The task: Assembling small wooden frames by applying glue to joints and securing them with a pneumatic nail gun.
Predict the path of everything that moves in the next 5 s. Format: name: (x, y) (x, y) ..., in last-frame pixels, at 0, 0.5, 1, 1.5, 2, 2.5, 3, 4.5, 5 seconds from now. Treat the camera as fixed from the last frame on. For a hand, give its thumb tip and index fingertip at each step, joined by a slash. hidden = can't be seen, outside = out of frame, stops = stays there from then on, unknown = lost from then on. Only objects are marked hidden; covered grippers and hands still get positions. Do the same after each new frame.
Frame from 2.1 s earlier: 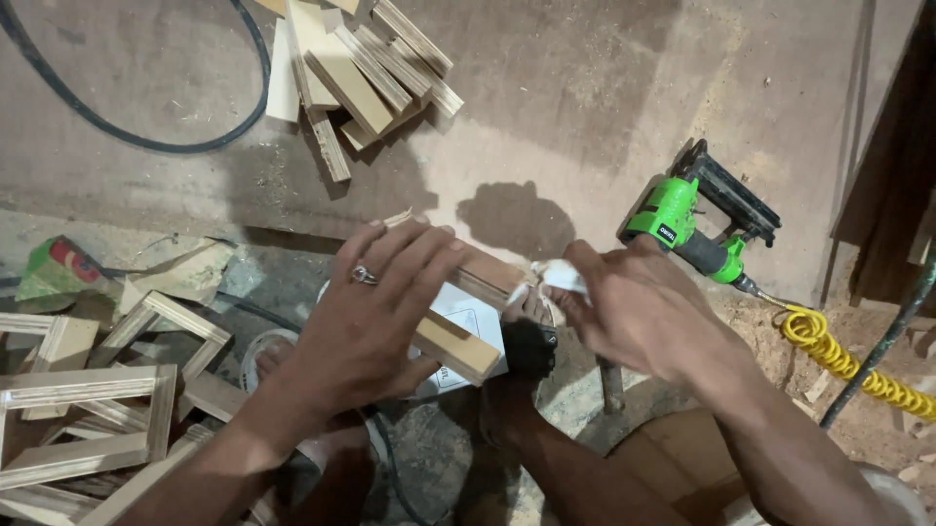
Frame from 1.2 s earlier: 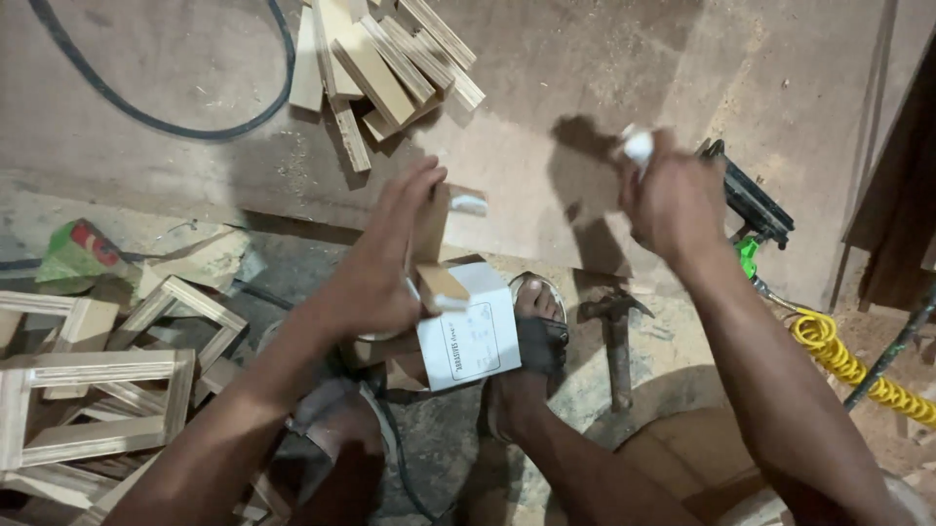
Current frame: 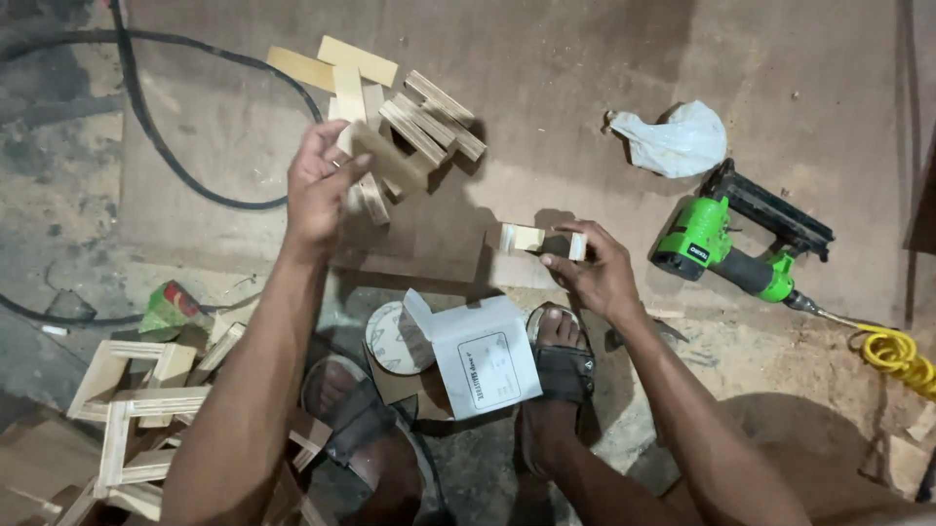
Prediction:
three-sided plywood frame: (541, 241) (531, 237) (523, 238) (525, 236) (520, 244) (513, 244) (519, 246) (520, 270) (522, 269)
tan plywood strip: (383, 158) (367, 257) (434, 240) (456, 267) (431, 302) (363, 330) (427, 275) (523, 254) (527, 254)
left hand: (360, 159)/(351, 127) (319, 201)/(414, 171) (427, 211)/(453, 190) (431, 258)/(471, 221) (453, 340)/(399, 244) (398, 350)/(313, 264) (451, 299)/(436, 248) (531, 277)/(549, 238) (528, 274)/(546, 236)
right hand: (542, 258)/(554, 225) (541, 257)/(551, 223) (533, 255)/(541, 218) (531, 255)/(538, 219) (528, 261)/(532, 222) (527, 260)/(530, 220) (523, 257)/(528, 218) (514, 267)/(524, 229) (522, 269)/(526, 226)

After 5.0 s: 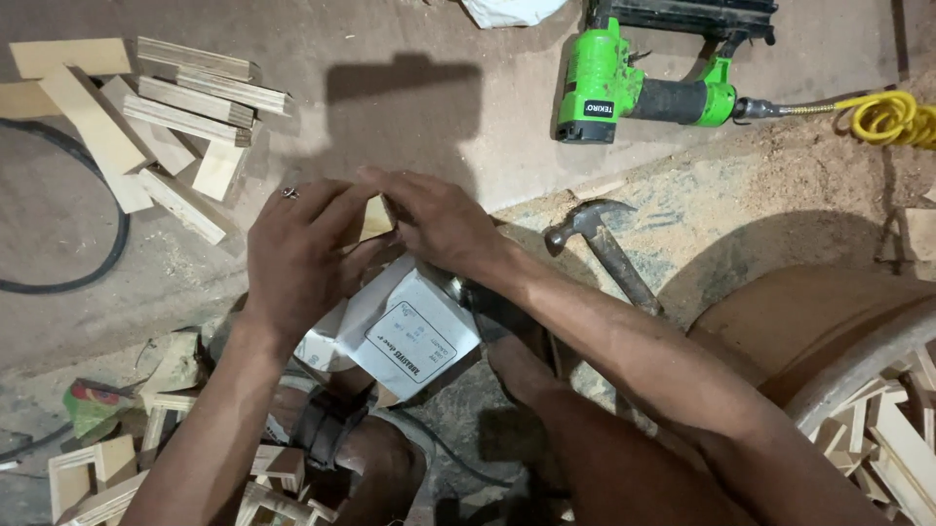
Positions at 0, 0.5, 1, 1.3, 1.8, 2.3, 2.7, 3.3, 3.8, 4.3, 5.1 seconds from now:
green pneumatic nail gun: (651, 70) (651, 70) (628, 102) (541, 208) (504, 192) (493, 180) (492, 188) (497, 171) (540, 119) (550, 149) (567, 143)
three-sided plywood frame: (380, 234) (368, 245) (379, 245) (390, 233) (393, 231) (398, 233) (402, 230) (392, 236) (320, 231) (305, 245) (285, 266)
tan plywood strip: (371, 218) (369, 221) (379, 224) (386, 221) (394, 219) (399, 217) (402, 213) (393, 221) (317, 208) (270, 195) (269, 250)
left hand: (385, 239)/(377, 189) (407, 245)/(378, 199) (398, 243)/(375, 211) (404, 231)/(384, 204) (416, 242)/(381, 234) (413, 239)/(396, 198) (391, 219)/(399, 197) (385, 225)/(389, 219) (336, 213)/(337, 175) (209, 177)/(233, 178) (269, 287)/(138, 222)
right hand: (392, 228)/(364, 181) (539, 140)/(565, 80) (638, 152)/(673, 120) (559, 284)/(526, 226) (554, 278)/(576, 260) (526, 272)/(566, 261) (532, 279)/(564, 272) (535, 275)/(536, 229) (545, 191)/(551, 114) (549, 215)/(544, 116) (341, 261)/(293, 214)

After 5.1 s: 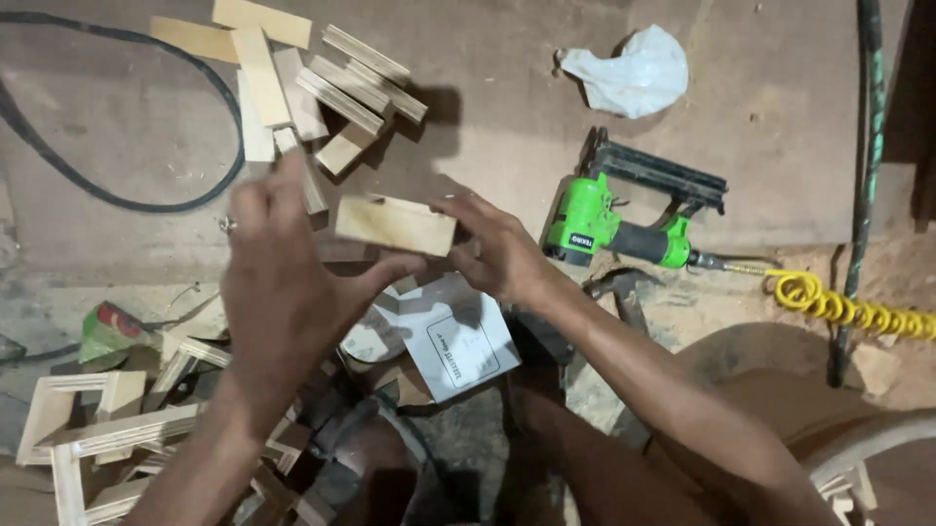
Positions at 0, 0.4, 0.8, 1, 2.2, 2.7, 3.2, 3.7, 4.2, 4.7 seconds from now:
green pneumatic nail gun: (629, 209) (629, 209) (629, 209) (629, 209) (579, 246) (524, 233) (534, 217) (558, 208) (686, 216) (693, 213)
three-sided plywood frame: (402, 243) (424, 251) (421, 250) (422, 250) (454, 242) (460, 241) (459, 239) (459, 245) (348, 257) outside
tan plywood strip: (395, 225) (427, 233) (427, 231) (427, 232) (442, 235) (447, 235) (448, 234) (447, 236) (289, 233) outside
left hand: (421, 252)/(335, 168) (452, 264)/(425, 238) (445, 260)/(444, 210) (435, 259)/(438, 215) (460, 253)/(420, 236) (455, 254)/(409, 240) (454, 253)/(429, 225) (447, 256)/(434, 221) (314, 269)/(328, 239) outside
right hand: (448, 252)/(428, 201) (448, 245)/(437, 200) (445, 242)/(436, 198) (450, 241)/(438, 198) (614, 317)/(608, 283) (572, 304)/(591, 281) (582, 286)/(617, 282) (587, 273)/(595, 228) (697, 258)/(730, 207) (643, 247)/(667, 193)

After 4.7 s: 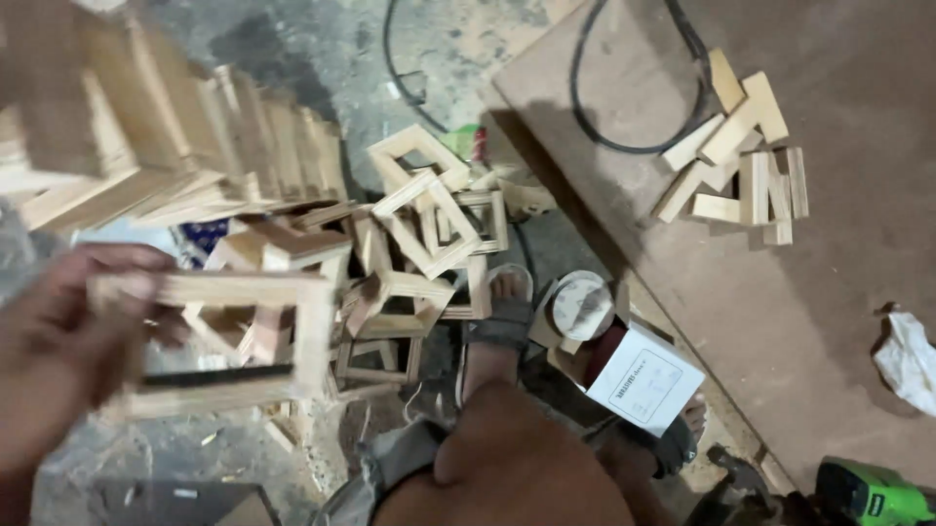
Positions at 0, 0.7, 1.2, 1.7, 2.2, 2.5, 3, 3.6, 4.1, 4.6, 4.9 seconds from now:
white plastic glue bag: (910, 358) (910, 358) outside (816, 405) (784, 425) (788, 448) (890, 442) (867, 435) stops
green pneumatic nail gun: (870, 497) (882, 511) outside stops
three-sided plywood frame: (216, 343) (472, 233) stops
plywood strip with layered edge: (680, 191) (680, 191) (670, 194) (720, 327) (697, 381) (716, 372) (700, 323) (718, 355) (808, 398) (781, 383) (782, 375)
pale plywood strip: (717, 209) (717, 209) (717, 209) (717, 209) (717, 209) (717, 209) (717, 209) (717, 209) (722, 221) (693, 287) (726, 314)
left hand: (156, 278)/(172, 266) (517, 222)/(512, 176) (674, 202)/(664, 176) (722, 341)/(727, 317) (674, 387)/(711, 372) (705, 377)/(732, 364) (715, 299)/(740, 318) (704, 282)/(759, 370) (724, 246)/(743, 202) (710, 281)/(718, 278) (763, 296)/(768, 306)
right hand: (792, 473)/(850, 464) (866, 510)/outside (869, 335)/outside (821, 401)/(819, 386) (781, 422)/(773, 412) (782, 448)/(780, 444) (823, 414)/(853, 416) (732, 368)/(751, 345) (848, 399)/(821, 374) (810, 390)/(795, 366) (794, 381)/(798, 359)

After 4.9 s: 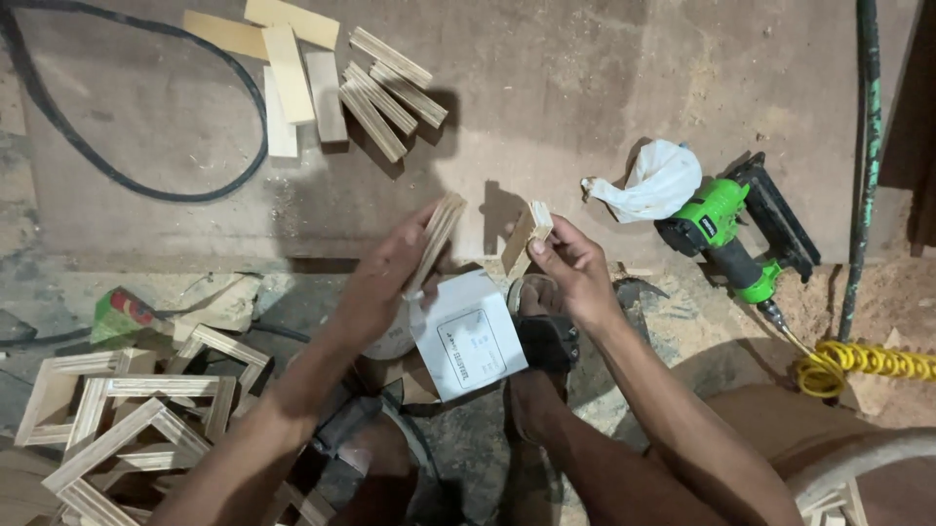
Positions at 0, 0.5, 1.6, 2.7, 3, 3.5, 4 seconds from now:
pale plywood strip: (434, 245) (426, 257) (475, 234) (497, 232) (497, 236) (504, 234) (499, 240)
left hand: (407, 233)/(445, 211) (401, 241)/(420, 232) (492, 255)/(492, 211) (507, 253)/(491, 229) (510, 253)/(487, 232) (515, 252)/(495, 230) (504, 256)/(491, 240)
right hand: (530, 246)/(523, 215) (524, 249)/(521, 216) (489, 245)/(486, 206) (493, 252)/(495, 210) (493, 250)/(495, 212) (500, 253)/(511, 197) (704, 270)/(755, 214)

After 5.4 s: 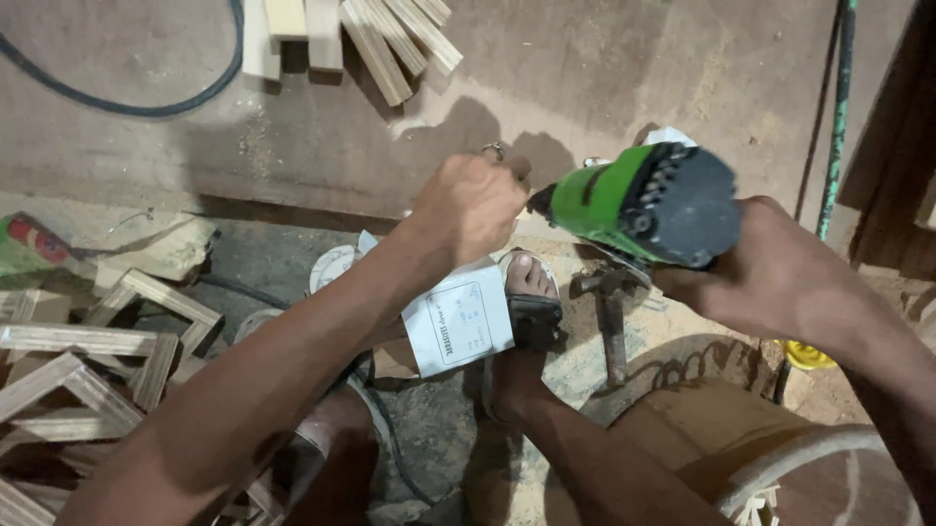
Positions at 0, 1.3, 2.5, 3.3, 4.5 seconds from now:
white plastic glue bag: (665, 140) (665, 140) (645, 190) (697, 167) (697, 167)
green pneumatic nail gun: (643, 207) (762, 172) (818, 182) stops
pale plywood strip: (519, 205) (447, 149) (447, 149) (447, 149) (475, 188)
plywood strip with layered edge: (376, 56) (376, 56) (520, 236) (505, 206) (489, 200)
left hand: (507, 195)/(501, 198) (373, 118)/(389, 69) (524, 223)/(542, 207) (510, 202)/(523, 184) (494, 215)/(500, 161)
right hand: (670, 294)/(669, 271) (730, 191)/(771, 174) (591, 276)/(590, 271) (542, 216)/(559, 178) (490, 208)/(490, 162)

